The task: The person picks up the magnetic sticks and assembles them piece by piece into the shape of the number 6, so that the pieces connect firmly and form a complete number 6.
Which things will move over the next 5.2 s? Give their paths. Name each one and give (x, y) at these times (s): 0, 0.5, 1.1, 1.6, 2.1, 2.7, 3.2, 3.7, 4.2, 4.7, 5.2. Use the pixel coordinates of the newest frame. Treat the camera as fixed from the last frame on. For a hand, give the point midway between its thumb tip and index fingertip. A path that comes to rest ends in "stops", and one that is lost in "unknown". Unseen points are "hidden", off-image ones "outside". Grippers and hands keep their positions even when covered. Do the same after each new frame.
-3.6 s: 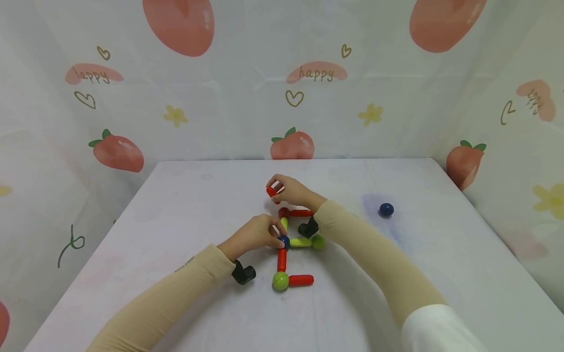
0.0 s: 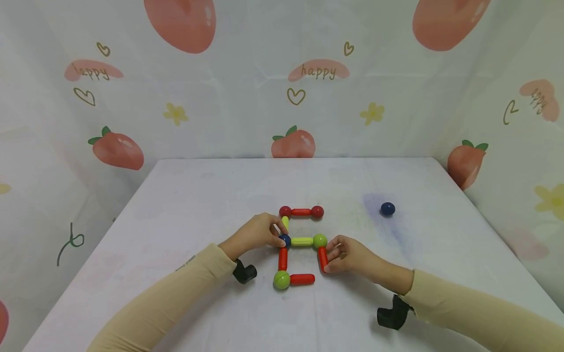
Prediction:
left hand: (284, 242) (284, 243) (284, 242) (284, 243) (284, 243) (284, 243) (283, 243) (284, 243) (284, 243) (287, 241) (289, 285)
right hand: (325, 263) (323, 263) (323, 263) (324, 263) (353, 221) (387, 192) (384, 207) stops

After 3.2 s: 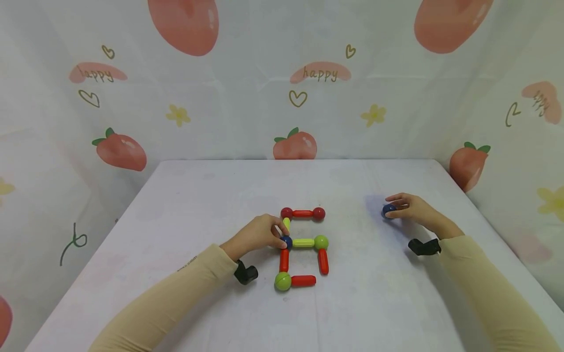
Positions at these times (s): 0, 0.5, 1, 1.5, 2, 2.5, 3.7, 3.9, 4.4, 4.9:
dark blue magnetic ball: (389, 211) (389, 211) (388, 211) (389, 210) (389, 210) (389, 210) (339, 245) (334, 260) (329, 280) (328, 281)
left hand: (285, 244) (285, 244) (285, 244) (288, 242) (290, 286) stops
right hand: (385, 208) (385, 210) (384, 211) (384, 211) (384, 211) (385, 211) (334, 248) (327, 264) (324, 286) (323, 286)

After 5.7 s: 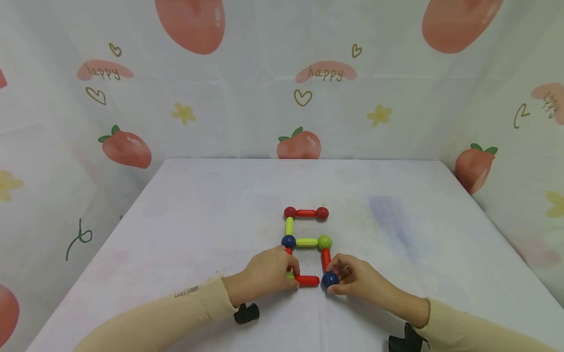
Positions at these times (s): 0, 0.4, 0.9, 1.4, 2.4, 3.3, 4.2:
right hand: (326, 286) (326, 285) (324, 285) (332, 265) (325, 263) stops

